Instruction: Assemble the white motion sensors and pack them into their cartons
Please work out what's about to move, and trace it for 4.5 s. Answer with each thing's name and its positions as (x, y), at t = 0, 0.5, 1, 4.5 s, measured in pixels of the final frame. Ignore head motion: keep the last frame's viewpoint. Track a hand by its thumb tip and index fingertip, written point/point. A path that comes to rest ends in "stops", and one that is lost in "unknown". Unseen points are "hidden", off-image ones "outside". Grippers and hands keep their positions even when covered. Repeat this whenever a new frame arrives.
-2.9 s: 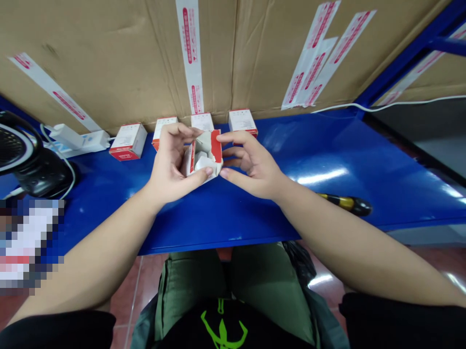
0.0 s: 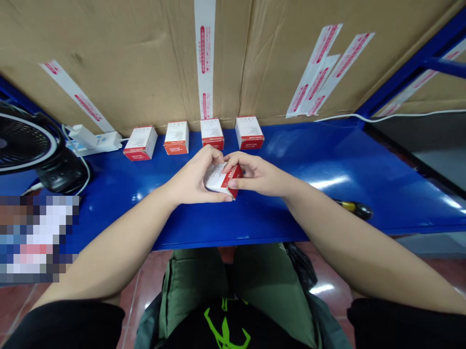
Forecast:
red and white sensor carton: (223, 178) (284, 140) (293, 133) (300, 137)
left hand: (232, 204)/(219, 169) (177, 136)/(169, 131) (162, 149)/(147, 144) unknown
right hand: (226, 188)/(225, 176) (306, 139)/(310, 131) (300, 138)/(306, 137) outside/(181, 345)

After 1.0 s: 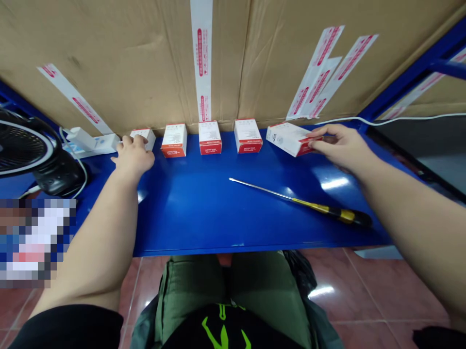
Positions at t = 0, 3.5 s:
right hand: (299, 142)/(305, 142) outside

